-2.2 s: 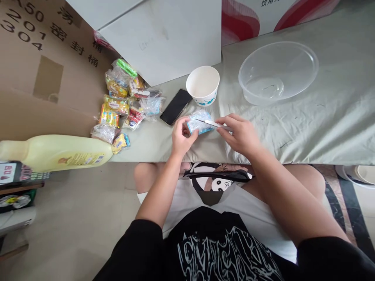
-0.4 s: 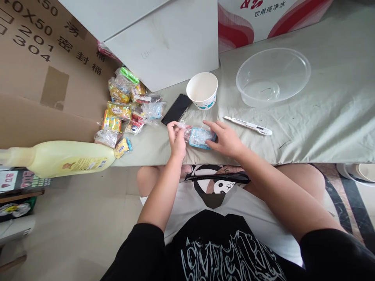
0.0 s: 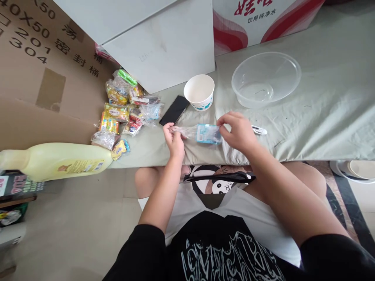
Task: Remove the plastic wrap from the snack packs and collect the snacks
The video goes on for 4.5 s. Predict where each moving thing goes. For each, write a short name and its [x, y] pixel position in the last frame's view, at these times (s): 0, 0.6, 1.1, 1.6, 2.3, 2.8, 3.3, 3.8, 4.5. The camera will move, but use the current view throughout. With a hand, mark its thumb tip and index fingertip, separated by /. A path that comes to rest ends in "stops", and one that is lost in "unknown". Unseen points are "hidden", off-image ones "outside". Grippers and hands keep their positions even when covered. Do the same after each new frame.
blue and orange snack packs: [208, 134] [217, 131] [204, 125] [202, 127] [201, 128] [228, 104] [271, 65] [266, 85] [266, 85]
clear plastic wrap: [195, 133] [206, 133] [199, 125] [202, 126] [201, 147] [199, 141] [183, 136] [192, 149] [196, 145]
left hand: [178, 129]/[174, 125] [192, 132]/[192, 132] [191, 130]/[188, 126] [200, 152]/[203, 154] [199, 129]/[196, 128] [190, 124]/[189, 128] [175, 126]/[173, 134] [166, 132]/[184, 140] [165, 132]/[170, 143]
right hand: [223, 126]/[216, 128] [239, 119]/[233, 116] [214, 131]/[205, 120] [202, 140]/[205, 130] [212, 143]/[206, 145] unknown

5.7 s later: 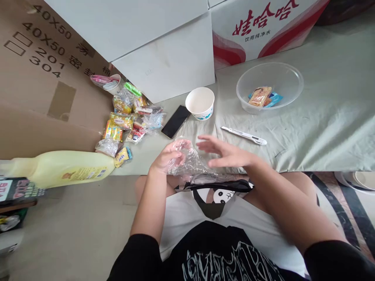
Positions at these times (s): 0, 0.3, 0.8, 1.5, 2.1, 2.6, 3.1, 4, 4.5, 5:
clear plastic wrap: [187, 160] [190, 152] [198, 141] [198, 154] [202, 149] [201, 151] [202, 151] [198, 126] [200, 97] hidden
left hand: [182, 154]/[187, 144] [182, 135]/[182, 129] [198, 145]/[199, 142] [188, 136]/[189, 148] [190, 141]/[184, 133] [195, 144]/[190, 144] [189, 143]/[187, 143] [198, 126]/[193, 126] [200, 98]/[198, 96] unknown
right hand: [208, 163]/[198, 144] [206, 163]/[202, 164] [203, 146]/[201, 146] [208, 142]/[205, 152] [208, 141]/[212, 122] [212, 150]/[216, 149] [211, 141]/[212, 151] [217, 137]/[218, 135] [214, 137]/[213, 140] [213, 136]/[213, 141]

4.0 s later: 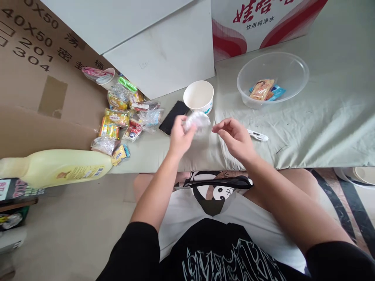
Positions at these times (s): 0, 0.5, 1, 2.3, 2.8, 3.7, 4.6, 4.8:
white utility knife: [254, 134] [254, 134] [254, 134] [254, 134] [254, 134] [254, 134] [239, 128] [240, 140]
clear plastic wrap: [197, 122] [198, 90] hidden [199, 101] stops
blue and white snack packs: [151, 117] [151, 117] [151, 117] [151, 117] [153, 122] [174, 174] [191, 158] [191, 147]
clear plastic wrap: [152, 116] [152, 116] [152, 116] [152, 116] [154, 120] [174, 171] [191, 156] [191, 145]
left hand: [197, 121]/[191, 122] [199, 92]/[196, 90] unknown
right hand: [216, 132]/[218, 130] [214, 133]/[212, 136] [213, 132]/[212, 137] [207, 145]/[210, 147] [208, 145]/[210, 147] [190, 169]/[191, 155] [238, 137]/[240, 125] [235, 145]/[234, 141]

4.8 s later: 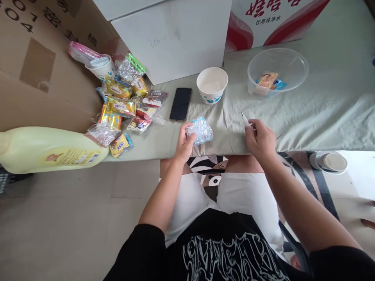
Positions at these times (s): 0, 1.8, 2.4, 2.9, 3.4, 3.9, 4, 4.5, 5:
white utility knife: [248, 125] [237, 120] stops
blue and white snack packs: [200, 131] [204, 134] [212, 135] [209, 133] [208, 133] [205, 134] [203, 133] [201, 127] [201, 128]
clear plastic wrap: [200, 130] [197, 129] [203, 133] [213, 136] [207, 130] [204, 131] [201, 130] [196, 124] [191, 122]
right hand: [244, 129]/[241, 127] [215, 142]/[210, 132] [228, 134]/[231, 134] [236, 129]/[238, 127] [223, 138]/[221, 135] [218, 142]/[213, 142] [219, 142]/[213, 143] [221, 143]/[220, 147] [221, 143]/[217, 145]

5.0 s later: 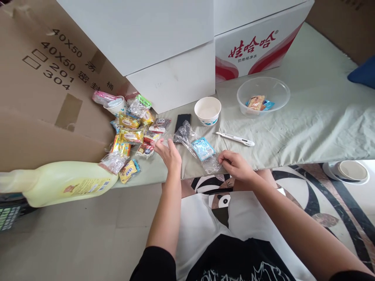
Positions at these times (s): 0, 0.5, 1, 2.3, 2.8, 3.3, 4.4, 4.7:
blue and white snack packs: [203, 148] [204, 146] [212, 142] [225, 151] [237, 149] [276, 94] [262, 96] [262, 96]
clear plastic wrap: [193, 144] [198, 138] [201, 150] [198, 147] [199, 151] [202, 154] [207, 156] [207, 140]
left hand: [171, 138]/[169, 140] [196, 143]/[194, 148] [184, 135]/[184, 143] [176, 142]/[176, 146] [175, 142]/[176, 147] [176, 142]/[176, 148] [173, 142]/[183, 150] [177, 134]/[180, 144]
right hand: [224, 161]/[221, 164] [208, 147]/[206, 139] [205, 143]/[207, 137] [225, 141]/[222, 140] [244, 138]/[234, 137] [279, 88]/[286, 75] [235, 143]/[226, 132] [228, 144]/[226, 131]

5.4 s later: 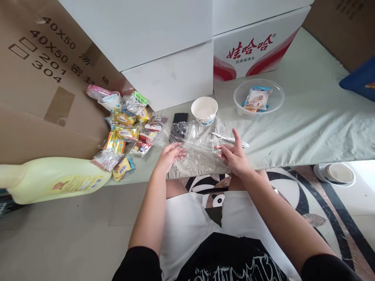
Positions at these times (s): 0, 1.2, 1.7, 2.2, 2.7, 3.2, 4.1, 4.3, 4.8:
clear plastic wrap: [196, 148] [191, 157] [193, 155] [195, 163] [194, 159] [187, 163] [179, 163] [179, 163] [176, 164]
left hand: [181, 149]/[181, 144] [168, 149]/[159, 147] [170, 151]/[167, 150] [167, 148]/[169, 161] [174, 158]/[173, 147] [165, 161]/[166, 154] [165, 162]/[166, 156] [165, 161]/[167, 155] [162, 155]/[164, 146]
right hand: [220, 147]/[230, 130] [224, 145]/[230, 149] [220, 150]/[223, 154] [232, 142]/[226, 159] [214, 156]/[216, 150] [208, 166]/[197, 155] [189, 156]/[186, 151] [197, 167]/[190, 157] [187, 167]/[188, 164]

